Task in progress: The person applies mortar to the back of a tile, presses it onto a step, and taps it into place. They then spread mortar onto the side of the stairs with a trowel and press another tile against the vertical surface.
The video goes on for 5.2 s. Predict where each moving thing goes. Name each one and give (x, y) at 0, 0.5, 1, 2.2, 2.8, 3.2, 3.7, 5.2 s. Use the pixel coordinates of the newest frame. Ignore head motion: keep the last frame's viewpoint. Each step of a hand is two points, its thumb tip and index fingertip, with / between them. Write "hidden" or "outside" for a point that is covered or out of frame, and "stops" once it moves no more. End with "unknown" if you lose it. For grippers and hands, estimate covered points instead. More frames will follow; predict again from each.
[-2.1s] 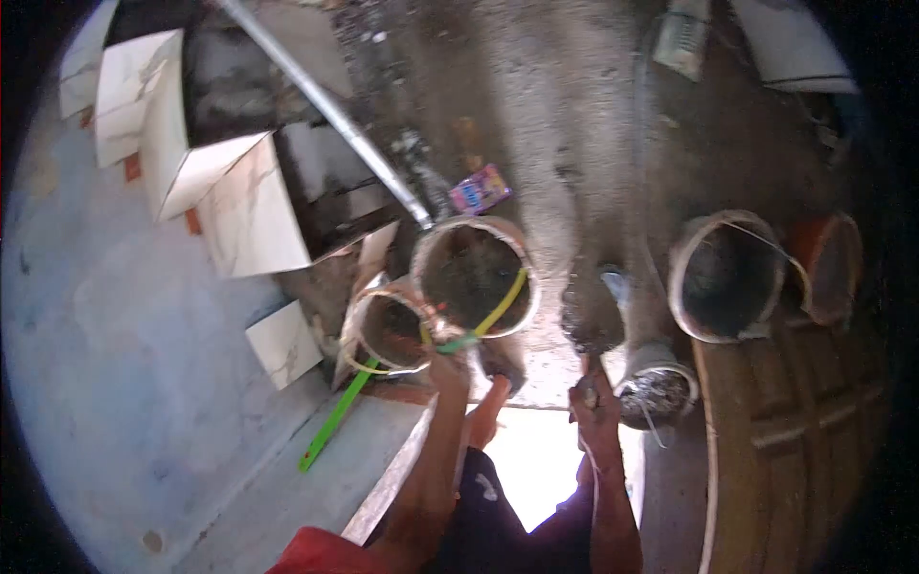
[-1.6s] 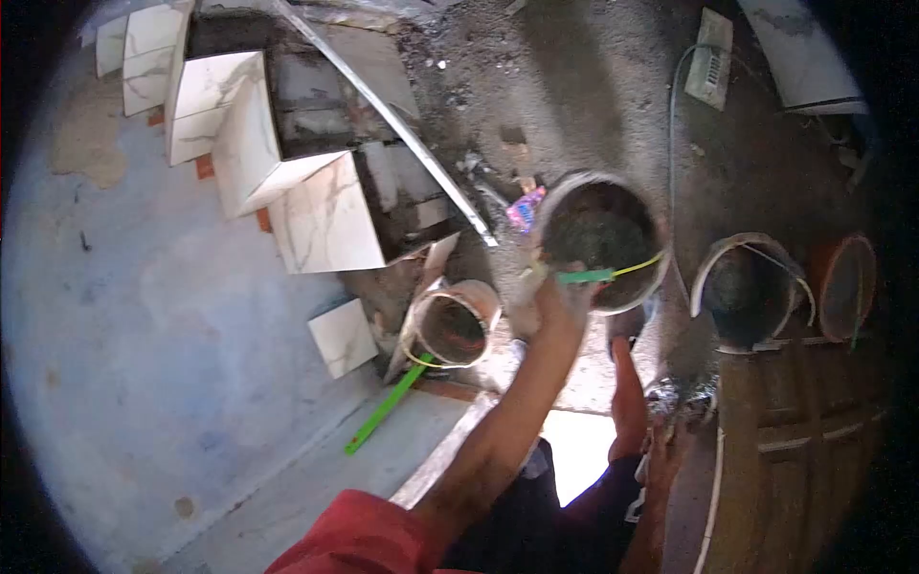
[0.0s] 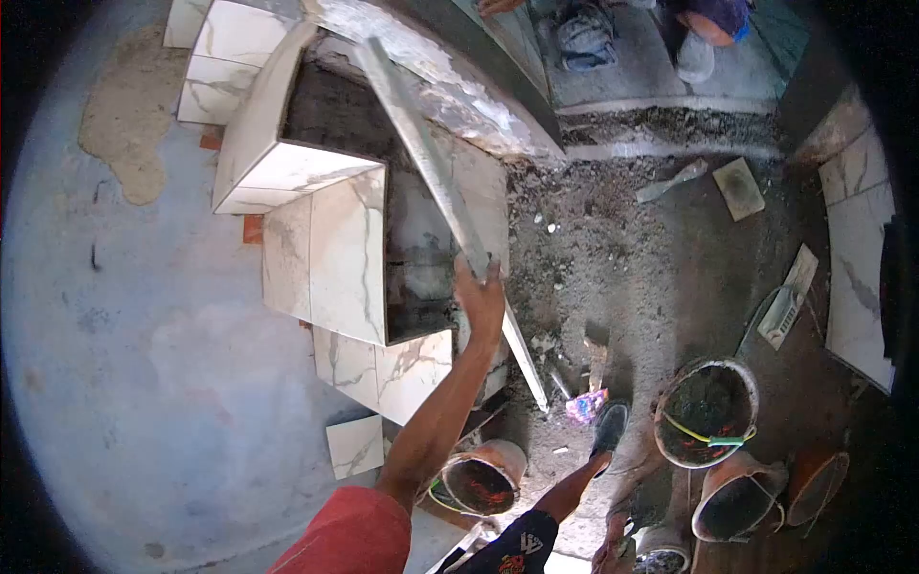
mortar bucket with pale yellow handle: (482, 479) (482, 479) (482, 479) (480, 490) (560, 482) (586, 467) stops
trowel with wooden handle: (649, 502) (662, 490) (632, 503) (617, 520) (563, 502) (589, 452) (567, 479) (567, 478)
long aluminium straightedge: (457, 222) (407, 117) (455, 152) (544, 297) stops
left hand: (493, 259)/(471, 248) (420, 103)/(396, 109) (422, 103)/(402, 109) (472, 502)/(474, 507) (523, 504)/(531, 501) (527, 479)/(525, 473) stops
right hand: (608, 541)/(617, 536) (618, 539)/(632, 530) (626, 527)/(628, 528) (605, 556)/(622, 549) (571, 536)/(583, 530) (591, 473)/(594, 472) (583, 498)/(588, 490) (583, 498)/(586, 494)

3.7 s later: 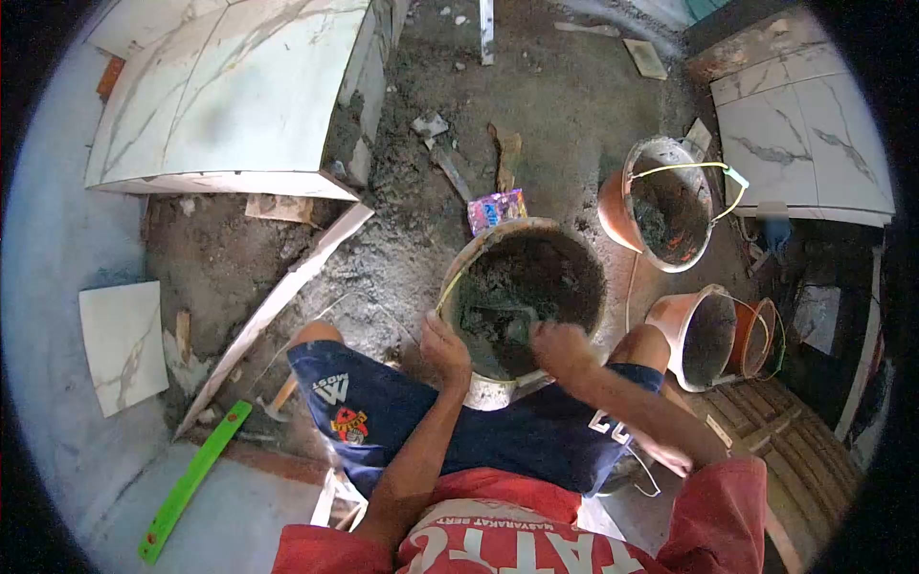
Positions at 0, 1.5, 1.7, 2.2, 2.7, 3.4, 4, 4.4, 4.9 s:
trowel with wooden handle: (505, 319) (500, 323) (522, 301) (529, 292) (534, 297) (514, 343) (526, 262) (506, 174) (428, 125)
left hand: (434, 315)/(433, 318) (433, 316)/(437, 318) (434, 313)/(438, 315) (435, 312)/(437, 312) (437, 309)/(440, 307) (438, 315)/(438, 313) (303, 214)/(271, 180) (237, 75)/(215, 84) (205, 100)/(194, 96)
right hand: (547, 343)/(549, 329) (540, 349)/(539, 343) (561, 322)/(565, 316) (546, 322)/(555, 323) (563, 325)/(566, 320) (543, 363)/(556, 356) (521, 346)/(506, 333) (481, 240)/(475, 227) (383, 218)/(398, 200)

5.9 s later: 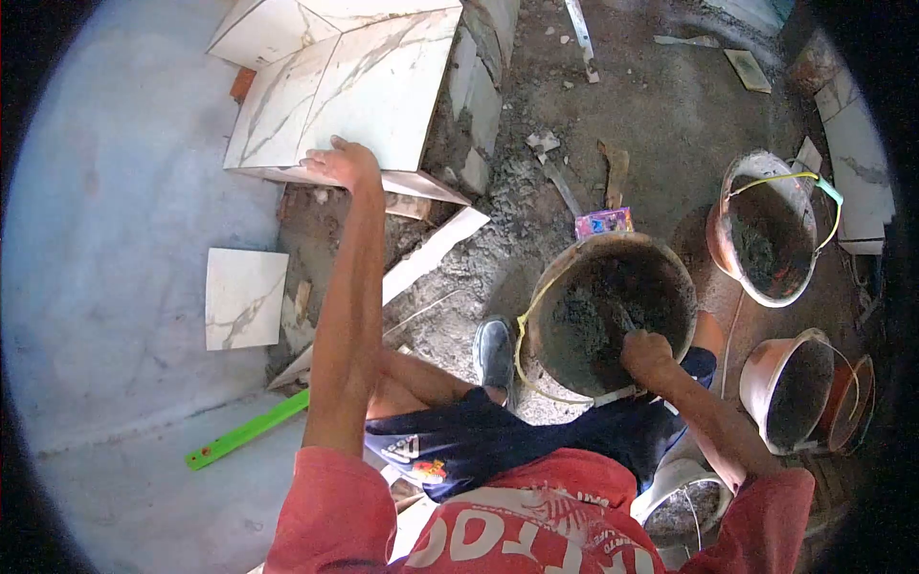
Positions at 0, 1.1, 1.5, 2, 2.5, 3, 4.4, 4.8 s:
mortar bucket with pale yellow handle: (612, 317) (612, 317) (612, 317) (612, 317) (612, 317) (629, 334) (647, 329) (647, 329)
trowel with wooden handle: (617, 309) (610, 219) (657, 147) (555, 163) (662, 304) (607, 352) (521, 138) (522, 84)
left hand: (334, 135)/(309, 154) (408, 160)/(357, 158) (401, 174)/(373, 175) (407, 172)/(369, 175) (546, 302)/(531, 282) (553, 310)/(549, 288) (322, 165)/(335, 167) (322, 162)/(330, 161)
right hand: (629, 353)/(634, 348) (587, 319)/(591, 304) (630, 171)/(630, 154) (509, 241)/(530, 212) (676, 361)/(680, 361) (614, 392)/(621, 386) (474, 184)/(492, 177) (529, 125)/(528, 143)

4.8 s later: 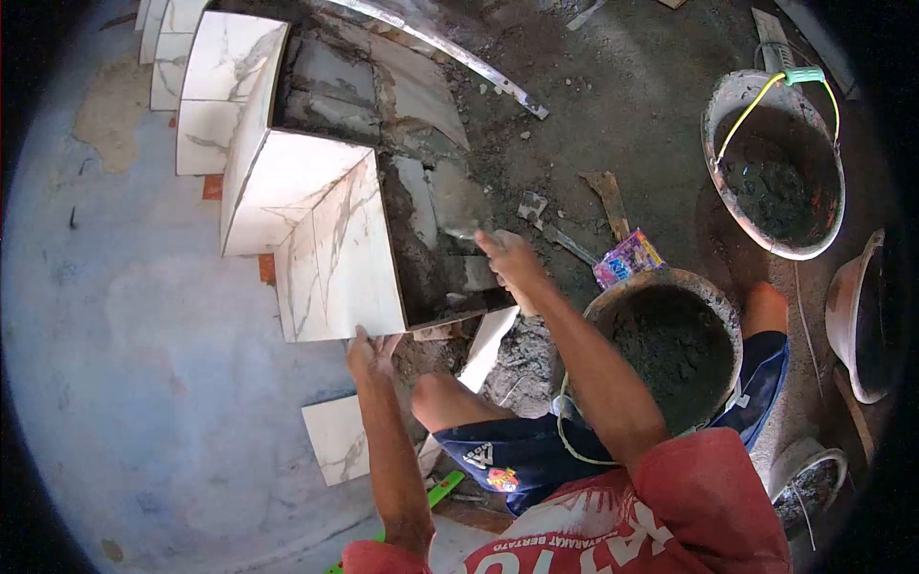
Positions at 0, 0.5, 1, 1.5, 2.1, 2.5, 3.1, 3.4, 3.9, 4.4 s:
trowel with wooden handle: (459, 205) (417, 211) (427, 195) (441, 199) (478, 229) (672, 323) (641, 406) (609, 398) (659, 374) (616, 332)
left hand: (357, 325)/(366, 320) (355, 331)/(360, 322) (355, 332)/(359, 325) (356, 331)/(359, 321) (369, 348)/(370, 338) (571, 390)/(567, 374) (574, 387)/(573, 371) (464, 379)/(466, 365) (509, 378)/(478, 349) (544, 386)/(516, 362)
right hand: (480, 237)/(492, 247) (440, 228)/(457, 244) (452, 209)/(468, 218) (465, 214)/(475, 236) (502, 265)/(520, 268) (698, 354)/(705, 354) (669, 432)/(682, 421) (643, 443)/(657, 431) (683, 422)/(697, 408) (637, 434)/(640, 406)

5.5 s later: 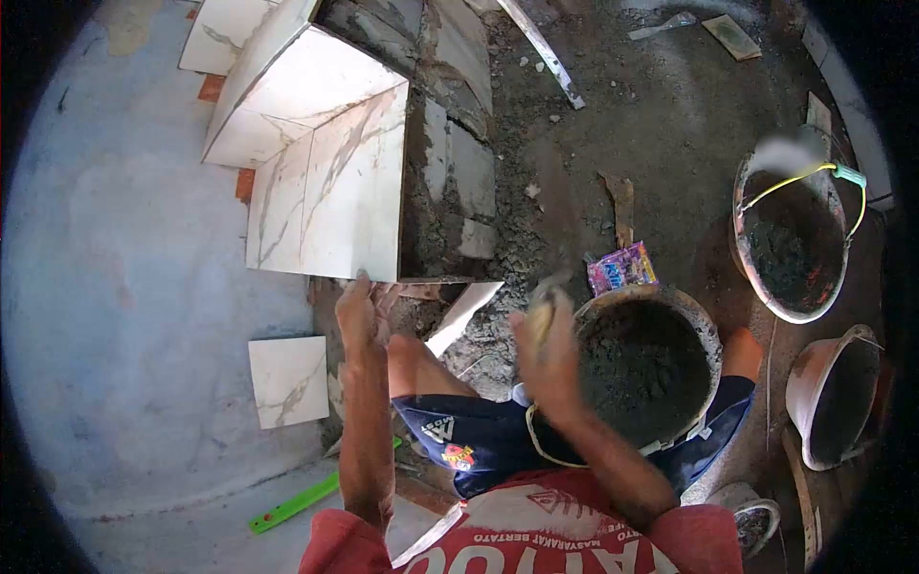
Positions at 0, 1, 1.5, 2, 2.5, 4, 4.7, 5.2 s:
trowel with wooden handle: (553, 251) (477, 159) (461, 226) (430, 236) (449, 226) (438, 212) (508, 196) (448, 194)
right hand: (515, 325)/(540, 298) (512, 187)/(526, 199) (479, 248)/(493, 282) (461, 252)/(480, 270) (480, 242)/(501, 249) (476, 221)/(496, 233) (556, 183)/(551, 174) (447, 165)/(454, 151)

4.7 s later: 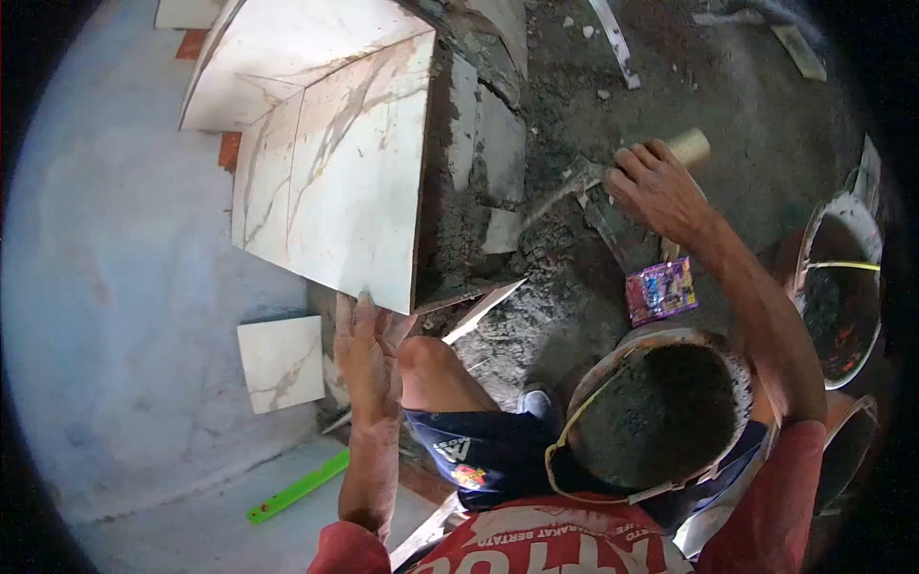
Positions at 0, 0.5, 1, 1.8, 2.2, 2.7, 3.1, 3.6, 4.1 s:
trowel with wooden handle: (557, 197) (484, 193) (458, 188) (449, 207) (497, 183) (478, 226) (452, 235) (453, 243) (487, 201)
left hand: (363, 299)/(360, 277) (366, 300)/(359, 274) (367, 298)/(359, 272) (368, 301)/(363, 276) (367, 299)/(376, 291) (365, 300)/(375, 284) (369, 298)/(366, 280) (364, 302)/(373, 284) (388, 308)/(381, 283)
right hand: (620, 190)/(616, 178) (484, 151)/(497, 136) (472, 174)/(487, 155) (484, 188)/(510, 173) (558, 179)/(579, 176) (516, 245)/(548, 264) (500, 248)/(523, 249) (497, 239)/(516, 230) (535, 192)/(548, 177)

